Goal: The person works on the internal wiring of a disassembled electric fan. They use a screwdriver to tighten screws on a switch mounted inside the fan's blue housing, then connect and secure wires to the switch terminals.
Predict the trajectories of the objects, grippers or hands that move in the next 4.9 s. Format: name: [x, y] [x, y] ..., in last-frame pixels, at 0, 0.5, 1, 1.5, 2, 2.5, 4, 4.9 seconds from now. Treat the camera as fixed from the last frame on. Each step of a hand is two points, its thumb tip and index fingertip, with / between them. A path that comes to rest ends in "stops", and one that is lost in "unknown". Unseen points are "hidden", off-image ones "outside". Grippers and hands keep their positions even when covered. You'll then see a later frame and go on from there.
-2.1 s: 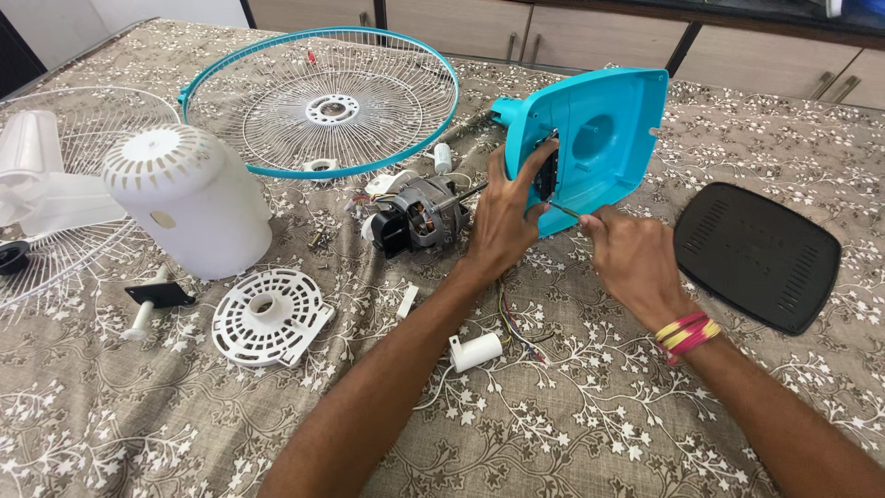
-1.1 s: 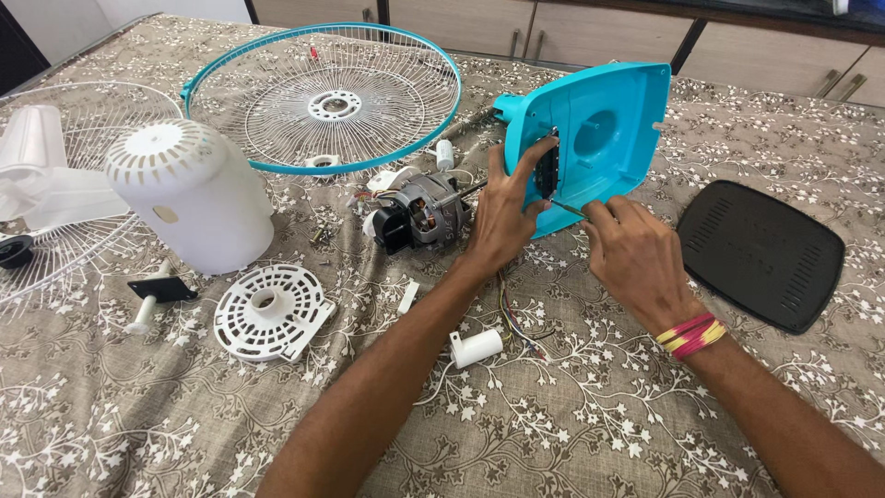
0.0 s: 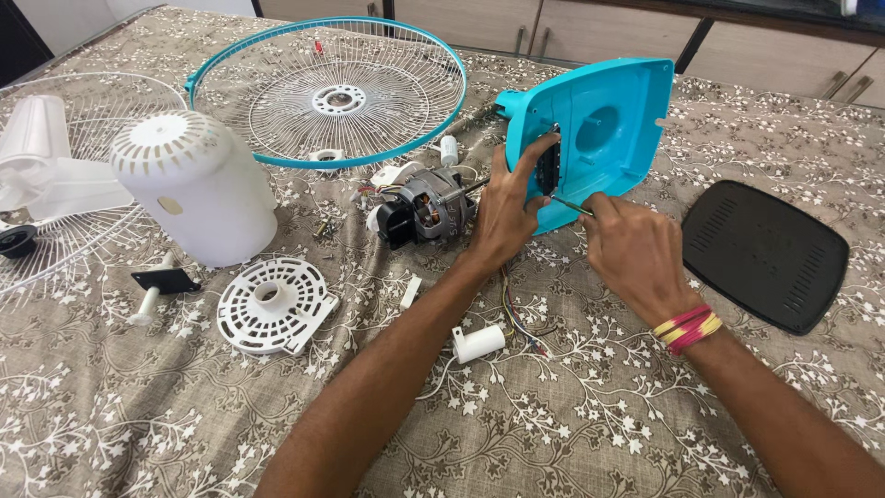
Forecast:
green screwdriver: [589, 214] [576, 222] [584, 215] [574, 211] [570, 214] [568, 206] [562, 203] [580, 223]
left hand: [549, 203]/[555, 135] [528, 201]/[548, 135] [545, 199]/[552, 134] [534, 203]/[551, 134] [523, 201]/[548, 134] [527, 205]/[545, 134] [528, 198]/[549, 133] [514, 200]/[547, 133]
right hand: [584, 221]/[595, 212] [575, 218]/[567, 229] [579, 216]/[583, 211] [588, 222]/[587, 219] [566, 205]/[571, 210] [580, 216]/[583, 214] [574, 224]/[580, 213] [565, 197]/[558, 209]

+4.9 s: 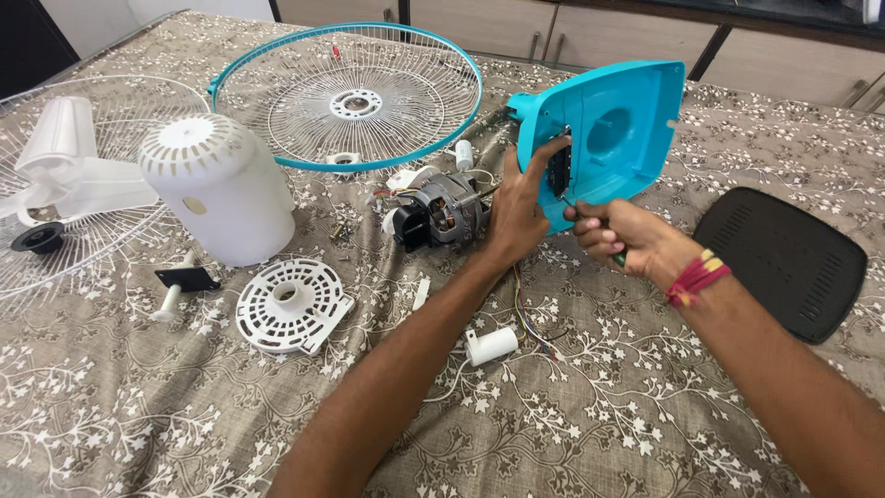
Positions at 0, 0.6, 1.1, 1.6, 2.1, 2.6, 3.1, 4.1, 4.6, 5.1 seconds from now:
blue fan base housing: [603, 138] [613, 150] [618, 173] [613, 170] [611, 170] [611, 170] [611, 170] [624, 186] [621, 198] [638, 205]
green screwdriver: [595, 228] [747, 146] hidden hidden hidden [738, 293] [751, 320] stops
metal fan motor: [438, 212] [438, 212] [438, 212] [438, 212] [438, 212] [431, 221] [436, 222] [414, 222] [401, 230] [387, 240]
left hand: [528, 204]/[563, 138] [542, 196]/[560, 140] [546, 187]/[542, 113] [554, 179]/[535, 108] [492, 88]/[504, 79] [471, 216]/[439, 189] [455, 243]/[446, 172] [384, 248]/[443, 188] [374, 262]/[425, 209] [421, 247]/[405, 220]
right hand: [579, 202]/[572, 213] [688, 155]/[725, 143] [678, 190]/[689, 169] [656, 186]/[673, 173] [740, 189]/[728, 208] [671, 266]/[671, 246] [611, 265]/[604, 249] [714, 155]/[707, 114] [689, 194]/[682, 116] [719, 165]/[687, 141]

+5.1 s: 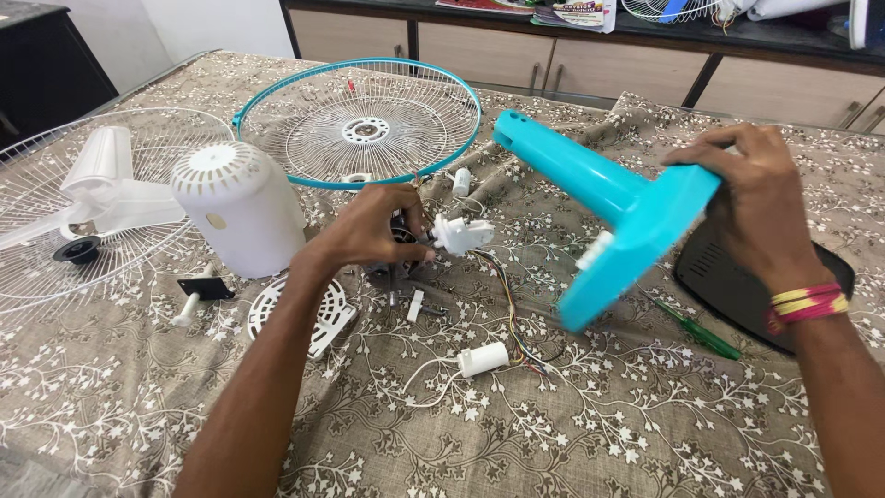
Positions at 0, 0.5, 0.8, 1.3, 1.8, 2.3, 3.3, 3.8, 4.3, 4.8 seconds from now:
blue fan base housing: [629, 219] [692, 231] [691, 234] [735, 232] [734, 224] [744, 220] stops
multicolored wire bundle: [509, 297] [509, 297] [509, 297] [509, 297] [509, 256] [580, 265] [566, 257] [559, 257] [560, 264] [563, 255]
left hand: [427, 259]/[412, 234] [424, 259]/[407, 246] [431, 250]/[409, 248] [499, 281]/[520, 277] [542, 331]/[544, 340] [565, 260]/[546, 278] [524, 275]/[540, 262] [533, 267]/[535, 268] [533, 276]/[541, 268] [527, 282]/[535, 277]
right hand: [701, 181]/[669, 160] [717, 189]/[705, 165] [712, 172]/[702, 167] [742, 172]/[737, 155] [800, 159]/[787, 143] [606, 260]/[596, 231] [565, 266]/[571, 271] [558, 272]/[556, 251] [571, 279]/[573, 274] [578, 276]/[575, 265]

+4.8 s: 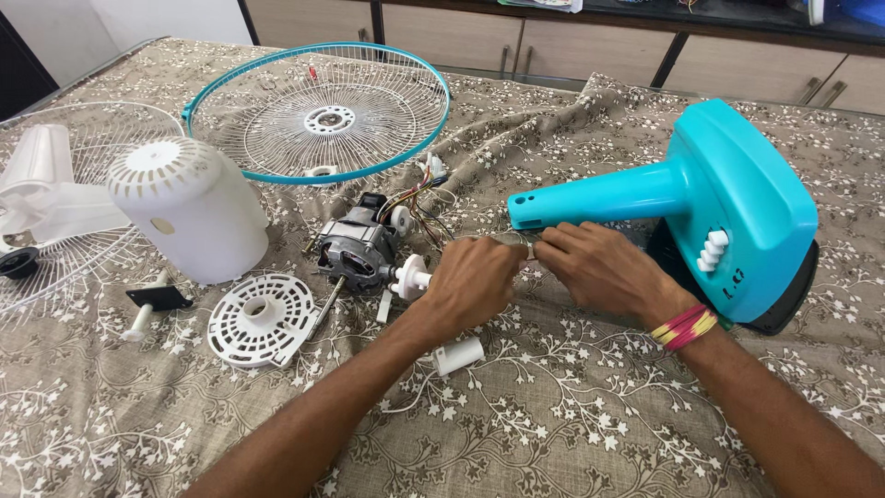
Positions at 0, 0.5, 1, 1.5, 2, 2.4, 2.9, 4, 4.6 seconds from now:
blue fan base housing: [711, 203] [720, 203] [726, 176] [710, 181] [699, 184] [692, 185] stops
multicolored wire bundle: [531, 248] [532, 238] [497, 195] [530, 150] [522, 154] [519, 170] [416, 210] [516, 174] [517, 182]
left hand: [500, 273]/[509, 267] [512, 248]/[507, 256] [491, 197]/[488, 202] [511, 172]/[507, 169] [517, 169]/[501, 166] [493, 194]/[490, 187] [510, 198]/[503, 190] [503, 176]/[500, 165] [500, 182]/[499, 174]
right hand: [551, 265]/[547, 253] [581, 243]/[559, 177] [580, 211]/[561, 150] [575, 194]/[570, 114] [561, 202]/[555, 121] [549, 213]/[537, 132] [543, 215]/[531, 136] [544, 214]/[531, 131] [539, 216]/[525, 139]

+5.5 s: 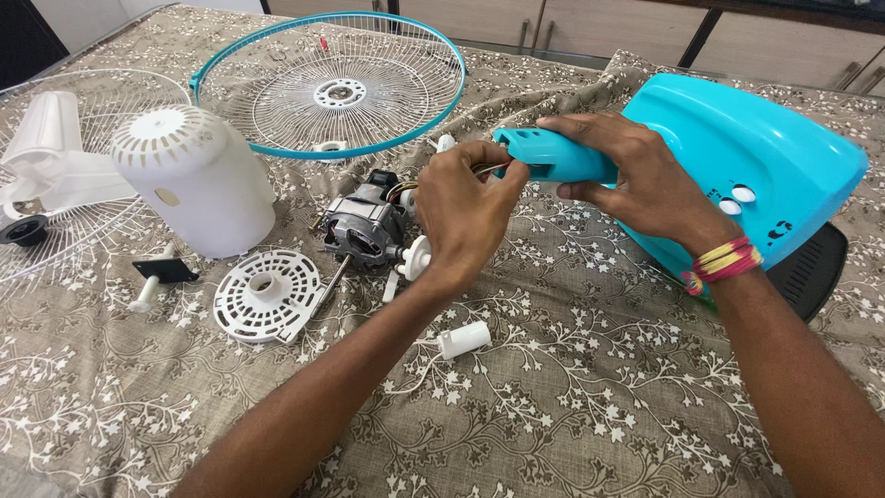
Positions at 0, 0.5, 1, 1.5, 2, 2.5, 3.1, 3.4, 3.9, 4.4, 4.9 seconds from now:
multicolored wire bundle: [489, 169] [492, 170] [476, 163] [484, 176] [513, 220] [501, 182] [487, 182] [476, 204] [495, 192] [481, 219] [482, 212]
left hand: [516, 166]/[503, 161] [531, 178]/[515, 168] [490, 156]/[471, 124] [523, 173]/[477, 116] [522, 206]/[489, 211] [489, 190]/[484, 195] [479, 183]/[479, 150] [461, 232]/[457, 208] [488, 208]/[478, 189] [443, 232]/[449, 225] [455, 218]/[451, 217]
right hand: [551, 202]/[540, 119] [555, 199]/[542, 116] [548, 199]/[534, 123] [548, 202]/[536, 122] [551, 195]/[539, 123] [551, 195]/[542, 122] [555, 201]/[529, 138] [553, 201]/[533, 135] [553, 204]/[526, 142] stops

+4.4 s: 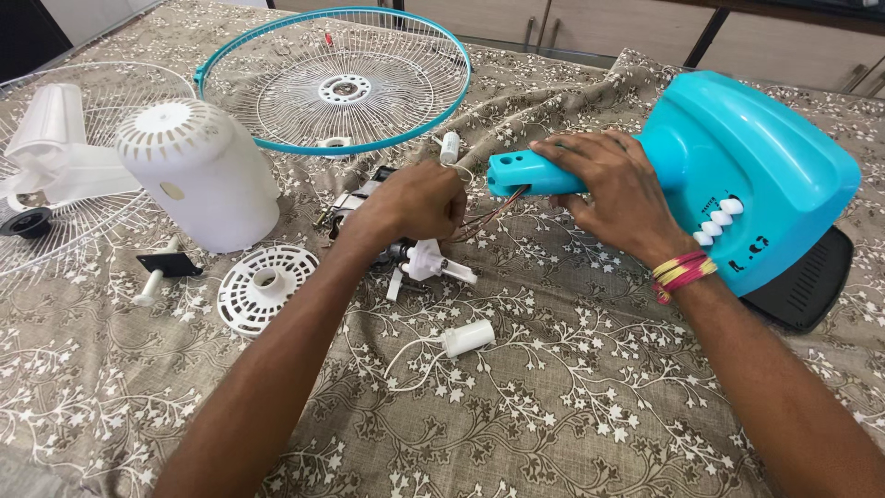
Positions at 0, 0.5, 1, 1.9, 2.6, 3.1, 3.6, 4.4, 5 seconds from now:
blue fan base housing: [719, 174] [717, 174] [714, 175] [704, 174] [691, 187] [680, 191] [664, 193] [655, 195] [655, 193]
multicolored wire bundle: [484, 217] [485, 210] [483, 201] [461, 193] [492, 198] [492, 202] [485, 206] stops
left hand: [446, 230]/[451, 223] [458, 216]/[454, 215] [472, 212]/[476, 192] [423, 200]/[441, 180] [491, 213]/[474, 209] [476, 207]/[472, 199] [461, 213]/[464, 199] [458, 211]/[458, 205] [469, 220]/[456, 210]
right hand: [556, 203]/[533, 144] [556, 201]/[535, 144] [551, 201]/[535, 144] [544, 200]/[525, 142] [545, 205]/[517, 153] [557, 206]/[526, 160] [512, 220]/[502, 166] [679, 206]/[679, 174] [663, 193]/[665, 167]

